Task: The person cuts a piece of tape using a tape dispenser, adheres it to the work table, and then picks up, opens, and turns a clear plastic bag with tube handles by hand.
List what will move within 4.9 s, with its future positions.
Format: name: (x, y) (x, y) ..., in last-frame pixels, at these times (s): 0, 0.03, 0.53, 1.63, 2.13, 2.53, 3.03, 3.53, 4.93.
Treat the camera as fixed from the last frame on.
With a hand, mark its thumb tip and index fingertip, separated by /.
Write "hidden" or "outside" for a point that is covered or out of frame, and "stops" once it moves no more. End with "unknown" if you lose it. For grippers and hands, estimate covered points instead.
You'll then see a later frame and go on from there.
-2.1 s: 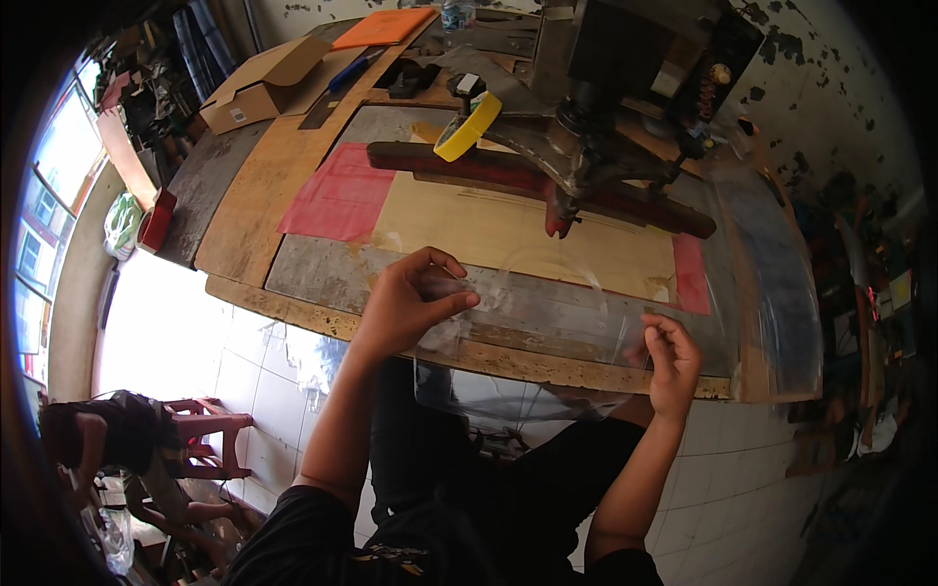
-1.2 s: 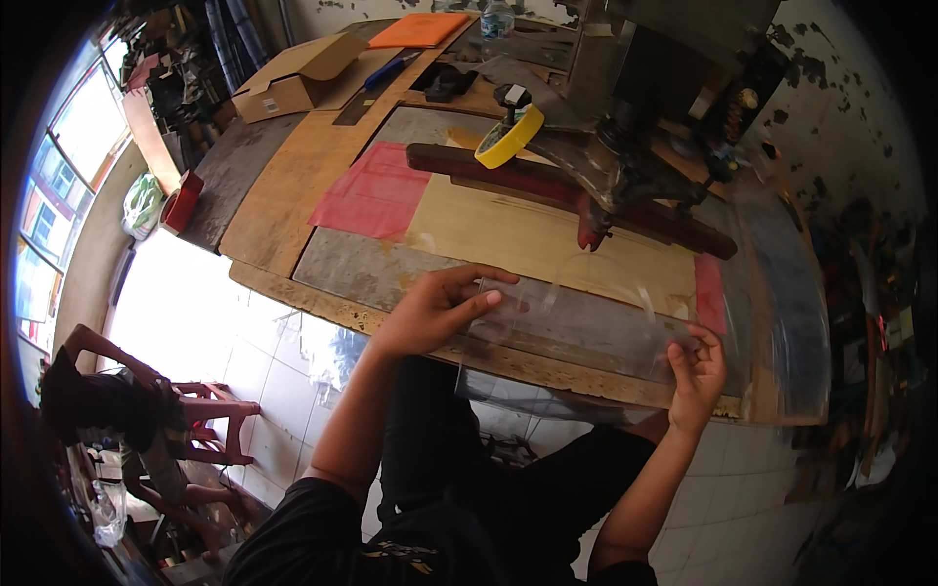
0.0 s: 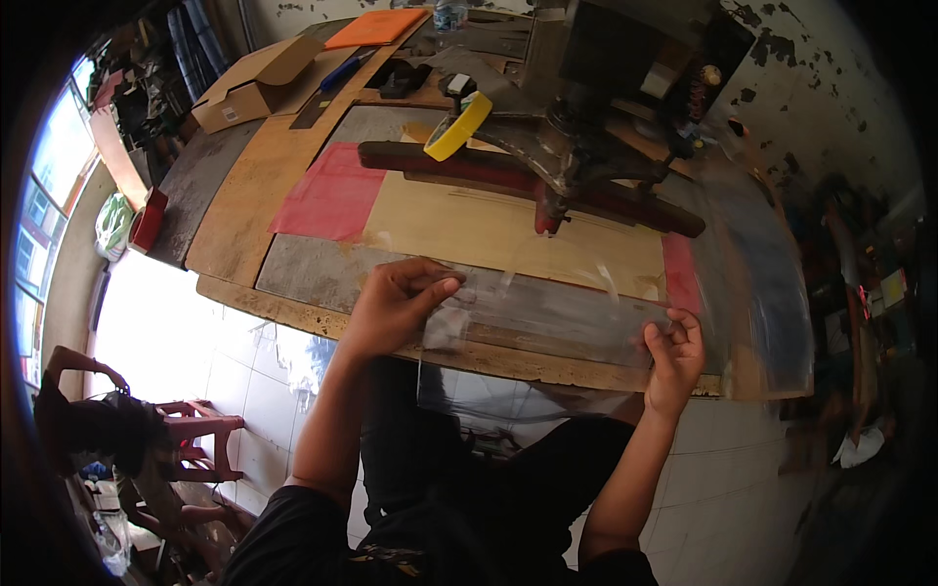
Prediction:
clear plastic bag with tube handles: (542, 349) (542, 349) (540, 350) (536, 347) (536, 351) (543, 349) (537, 344) (538, 347) (719, 247)
right hand: (654, 326)/(669, 310) (653, 326)/(668, 310) (651, 327)/(664, 307) (639, 333)/(647, 315) (618, 346)/(627, 323) (628, 344)/(643, 324) (632, 341)/(641, 321) (637, 333)/(645, 312) unknown

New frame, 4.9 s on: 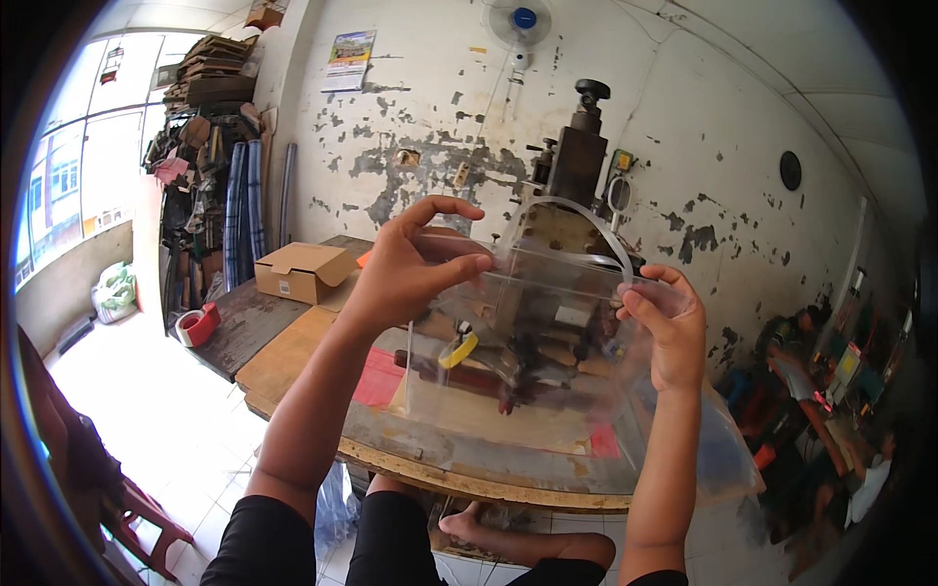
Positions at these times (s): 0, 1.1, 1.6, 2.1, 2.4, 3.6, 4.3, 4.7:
clear plastic bag with tube handles: (533, 359) (487, 324) (507, 320) (510, 318) (508, 318) (509, 311) (498, 313) (502, 317)
left hand: (483, 261)/(473, 221) (448, 254)/(435, 224) (462, 256)/(448, 231) (463, 253)/(451, 227) (463, 255)/(452, 228) (459, 243)/(471, 243) (422, 239)/(432, 240) (417, 239)/(429, 241)
right hand: (629, 294)/(643, 270) (598, 291)/(608, 273) (605, 296)/(618, 280) (607, 298)/(622, 281) (608, 298)/(624, 281) (632, 284)/(626, 282) (600, 285)/(596, 280) (602, 290)/(594, 286)

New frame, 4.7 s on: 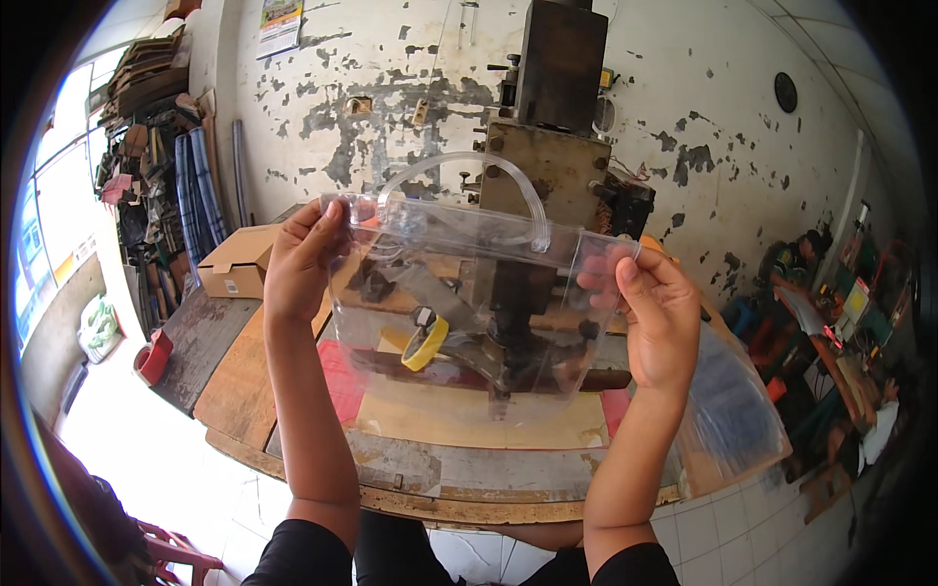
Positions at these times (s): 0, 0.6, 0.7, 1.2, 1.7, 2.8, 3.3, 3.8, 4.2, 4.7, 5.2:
clear plastic bag with tube handles: (469, 314) (472, 313) (471, 313) (467, 266) (479, 264) (487, 322) (478, 338) (497, 322) (499, 333) (494, 331) (489, 328)
left hand: (330, 209)/(350, 207) (329, 210)/(349, 207) (331, 209)/(351, 207) (288, 185)/(302, 178) (306, 190)/(315, 180) (337, 193)/(352, 188) (309, 218)/(333, 209) (362, 218)/(374, 214) (379, 224)/(394, 215) (421, 227)/(424, 213) (416, 227)/(416, 209)
right hand: (628, 259)/(612, 247) (625, 257)/(612, 255) (626, 257)/(613, 255) (584, 305)/(571, 292) (587, 305)/(580, 291) (641, 305)/(610, 247) (639, 283)/(624, 273) (641, 256)/(629, 253) (651, 249)/(640, 245) (667, 247)/(650, 244) (662, 247)/(646, 247)

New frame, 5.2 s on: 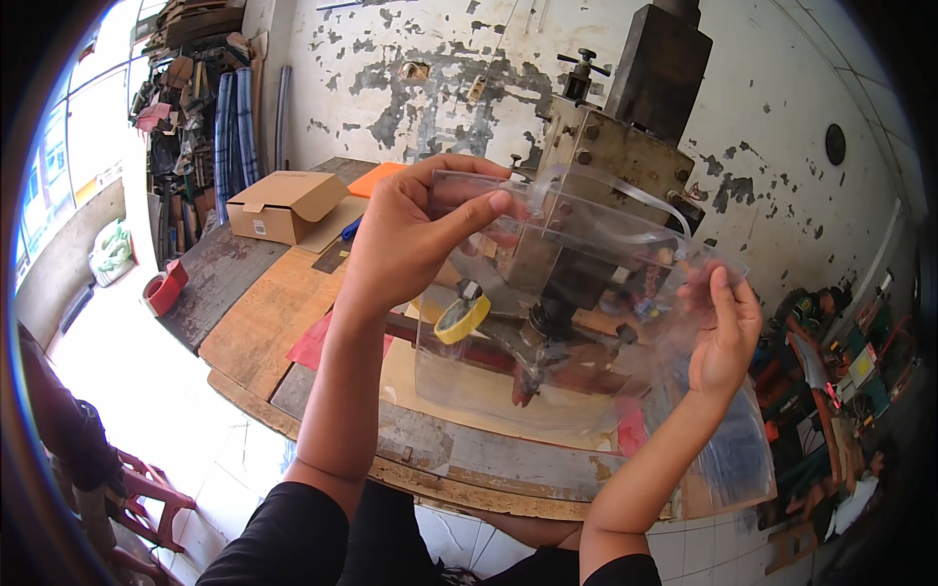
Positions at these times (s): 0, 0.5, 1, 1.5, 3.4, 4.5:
left hand: (504, 196)/(502, 178) (507, 200)/(506, 176) (527, 214)/(510, 173) (527, 213)/(508, 172) stops

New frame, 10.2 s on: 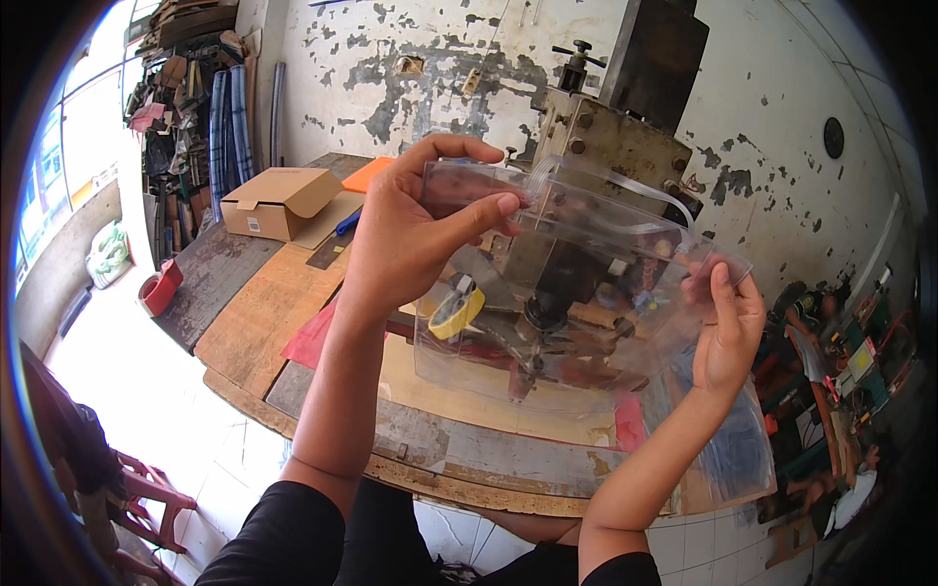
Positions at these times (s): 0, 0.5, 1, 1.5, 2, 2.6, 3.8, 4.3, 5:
left hand: (519, 200)/(496, 158) (520, 198)/(496, 157) (519, 199)/(495, 153) (519, 198)/(494, 155) (519, 197)/(495, 153) (502, 192)/(481, 154) (507, 199)/(492, 172) (510, 200)/(495, 172) (516, 217)/(488, 191)
right hand: (723, 267)/(709, 261) (724, 268)/(708, 263) (722, 267)/(708, 260) (722, 267)/(708, 261) (721, 266)/(707, 260) (711, 268)/(701, 258) (699, 268)/(697, 263) (695, 268)/(704, 246) (673, 276)/(711, 235)

